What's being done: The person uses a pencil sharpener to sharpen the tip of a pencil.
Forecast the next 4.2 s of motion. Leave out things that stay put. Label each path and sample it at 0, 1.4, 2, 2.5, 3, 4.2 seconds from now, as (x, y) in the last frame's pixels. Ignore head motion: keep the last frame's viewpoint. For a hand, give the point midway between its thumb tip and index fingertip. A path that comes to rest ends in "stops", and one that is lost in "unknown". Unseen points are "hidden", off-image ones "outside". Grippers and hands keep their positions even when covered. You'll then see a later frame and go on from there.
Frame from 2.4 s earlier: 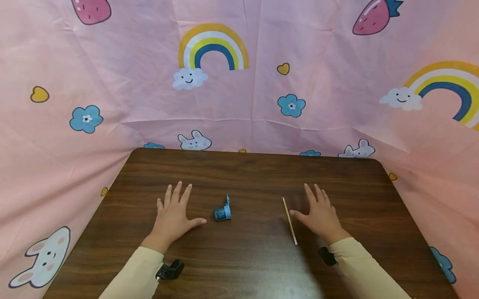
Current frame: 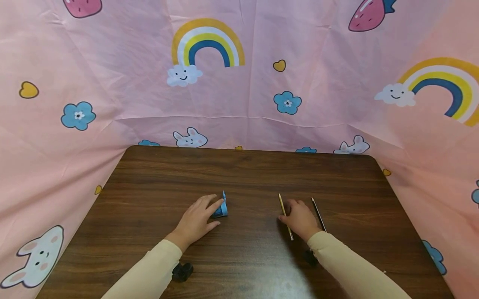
yellow pencil: (286, 217) (286, 217) (288, 203) (290, 203) (290, 200) (285, 199)
right hand: (276, 210) (278, 214) (279, 204) (280, 204) (280, 202) (277, 199)

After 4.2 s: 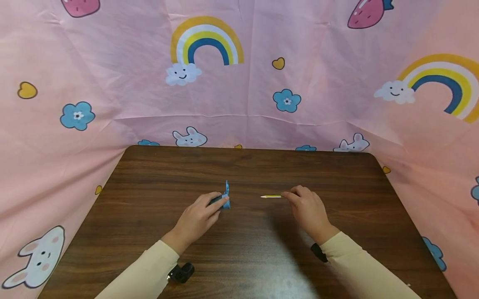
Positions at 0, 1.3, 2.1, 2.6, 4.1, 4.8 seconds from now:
blue pencil sharpener: (223, 201) (229, 204) (234, 206) (236, 206) (238, 205) (233, 203)
yellow pencil: (285, 197) (276, 199) (270, 204) (266, 206) (262, 206) (258, 202)
left hand: (217, 205) (222, 208) (227, 209) (229, 210) (231, 210) (227, 207)
right hand: (277, 197) (267, 201) (262, 205) (258, 206) (253, 206) (250, 204)

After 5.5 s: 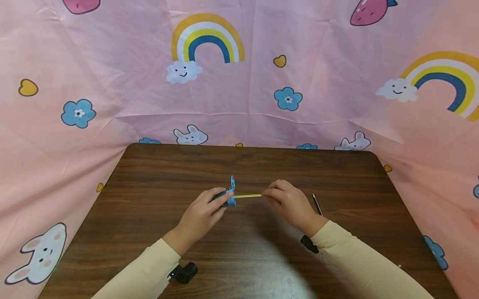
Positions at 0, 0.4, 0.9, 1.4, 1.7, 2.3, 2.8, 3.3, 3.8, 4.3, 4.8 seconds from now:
yellow pencil: (255, 195) (255, 197) (256, 199) (258, 204) (257, 205) (255, 199) (257, 208) (252, 197) (253, 200) (255, 204) (252, 196)
right hand: (257, 197) (256, 198) (255, 201) (255, 205) (255, 207) (253, 201) (254, 209) (251, 199) (251, 202) (251, 207) (250, 197)

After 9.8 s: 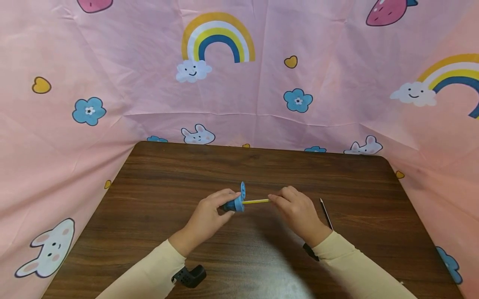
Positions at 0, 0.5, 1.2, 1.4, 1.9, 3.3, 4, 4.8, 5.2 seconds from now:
yellow pencil: (262, 201) (263, 214) (260, 200) (260, 198) (261, 202) (259, 197) (264, 212) (259, 197) (261, 202)
right hand: (262, 199) (259, 217) (256, 202) (258, 202) (260, 199) (259, 198) (261, 217) (261, 198) (262, 202)

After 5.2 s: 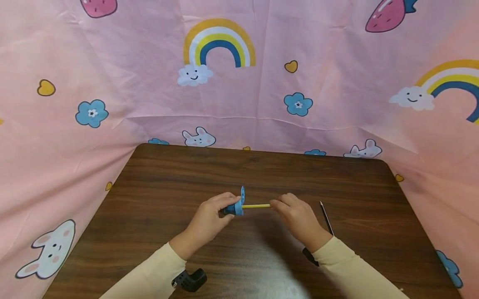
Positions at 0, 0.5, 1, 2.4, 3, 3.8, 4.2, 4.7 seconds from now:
yellow pencil: (261, 206) (262, 214) (260, 202) (262, 207) (262, 204) (264, 216) (261, 207) (260, 208)
right hand: (262, 206) (261, 220) (261, 203) (257, 208) (262, 202) (261, 221) (258, 206) (262, 206)

